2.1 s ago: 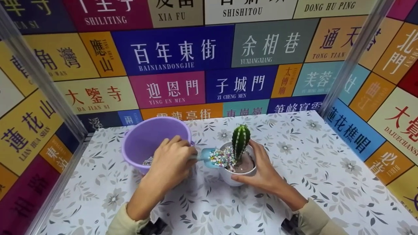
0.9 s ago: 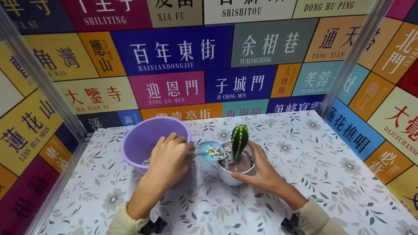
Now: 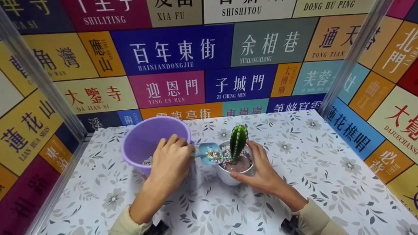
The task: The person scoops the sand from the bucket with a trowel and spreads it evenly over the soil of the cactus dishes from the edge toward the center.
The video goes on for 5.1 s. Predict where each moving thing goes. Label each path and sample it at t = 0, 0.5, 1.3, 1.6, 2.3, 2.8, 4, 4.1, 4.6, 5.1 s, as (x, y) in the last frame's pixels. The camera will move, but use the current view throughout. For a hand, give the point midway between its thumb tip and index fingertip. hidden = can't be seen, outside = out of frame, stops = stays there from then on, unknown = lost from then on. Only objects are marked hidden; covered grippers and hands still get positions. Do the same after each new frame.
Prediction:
light blue plastic trowel: (202, 153) (205, 151) (202, 148) (202, 147) (208, 151) (208, 149) (202, 149) (201, 148) (194, 142) (177, 138)
left hand: (197, 148) (199, 148) (194, 144) (194, 143) (198, 147) (200, 146) (194, 146) (193, 146) (186, 144) (170, 141)
right hand: (244, 153) (244, 153) (245, 153) (244, 153) (245, 154) (244, 153) (246, 149) (247, 145) (247, 146) (214, 151)

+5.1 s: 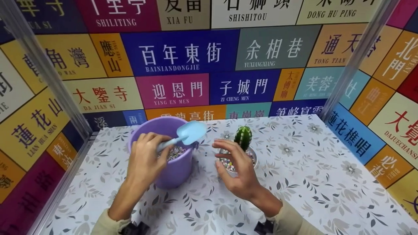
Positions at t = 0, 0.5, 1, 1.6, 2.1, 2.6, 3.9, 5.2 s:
light blue plastic trowel: (184, 137) (166, 133) (166, 139) (159, 158) (161, 155) (162, 154) (166, 150) (164, 143)
left hand: (176, 140) (160, 135) (161, 140) (156, 147) (157, 150) (158, 151) (164, 146) (158, 143)
right hand: (220, 150) (199, 142) (191, 136) stops

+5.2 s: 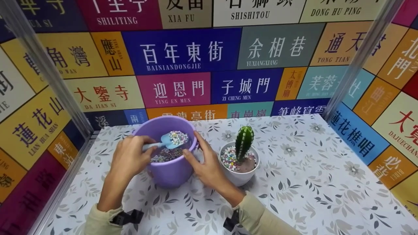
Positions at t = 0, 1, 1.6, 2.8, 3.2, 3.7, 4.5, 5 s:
light blue plastic trowel: (165, 142) (169, 142) (182, 144) (212, 161) (212, 162) (212, 161) (210, 159) (213, 161)
left hand: (159, 143) (163, 143) (176, 146) (209, 160) (210, 161) (210, 159) (206, 159) (210, 160)
right hand: (194, 138) (227, 166) (261, 151) (250, 157) stops

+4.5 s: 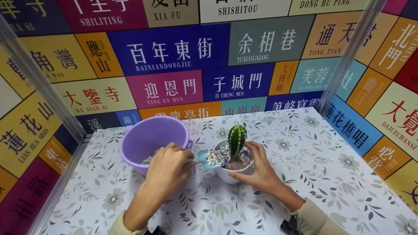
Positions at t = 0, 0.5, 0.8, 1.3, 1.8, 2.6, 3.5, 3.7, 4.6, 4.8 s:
light blue plastic trowel: (202, 159) (205, 160) (204, 161) (200, 156) (201, 155) (200, 153) (218, 166) (221, 166) (211, 161) (209, 160)
left hand: (198, 159) (202, 159) (201, 159) (196, 153) (195, 150) (195, 150) (215, 163) (218, 162) (206, 156) (205, 155)

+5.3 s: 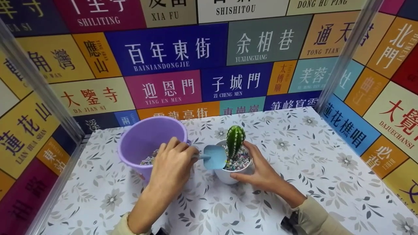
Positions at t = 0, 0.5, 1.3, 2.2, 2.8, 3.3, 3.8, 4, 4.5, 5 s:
light blue plastic trowel: (206, 157) (206, 154) (188, 141) (155, 141) (151, 156) (152, 158) (157, 156) (159, 155) (161, 150) (157, 144)
left hand: (203, 152) (202, 148) (181, 141) (149, 141) (146, 150) (148, 150) (154, 153) (157, 151) (157, 146) (154, 143)
right hand: (242, 154) (242, 154) (244, 146) (185, 140) (183, 135) stops

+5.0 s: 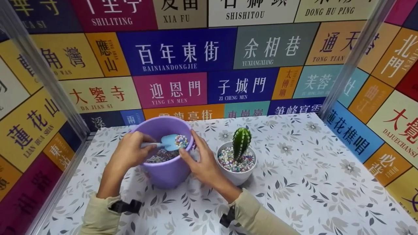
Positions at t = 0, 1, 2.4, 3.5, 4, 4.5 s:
light blue plastic trowel: (163, 144) (161, 143) (192, 154) (212, 165) (219, 167) (218, 167)
left hand: (160, 142) (156, 143) (187, 154) (208, 163) (216, 164) (215, 165)
right hand: (191, 136) (198, 152) (254, 148) (247, 156) stops

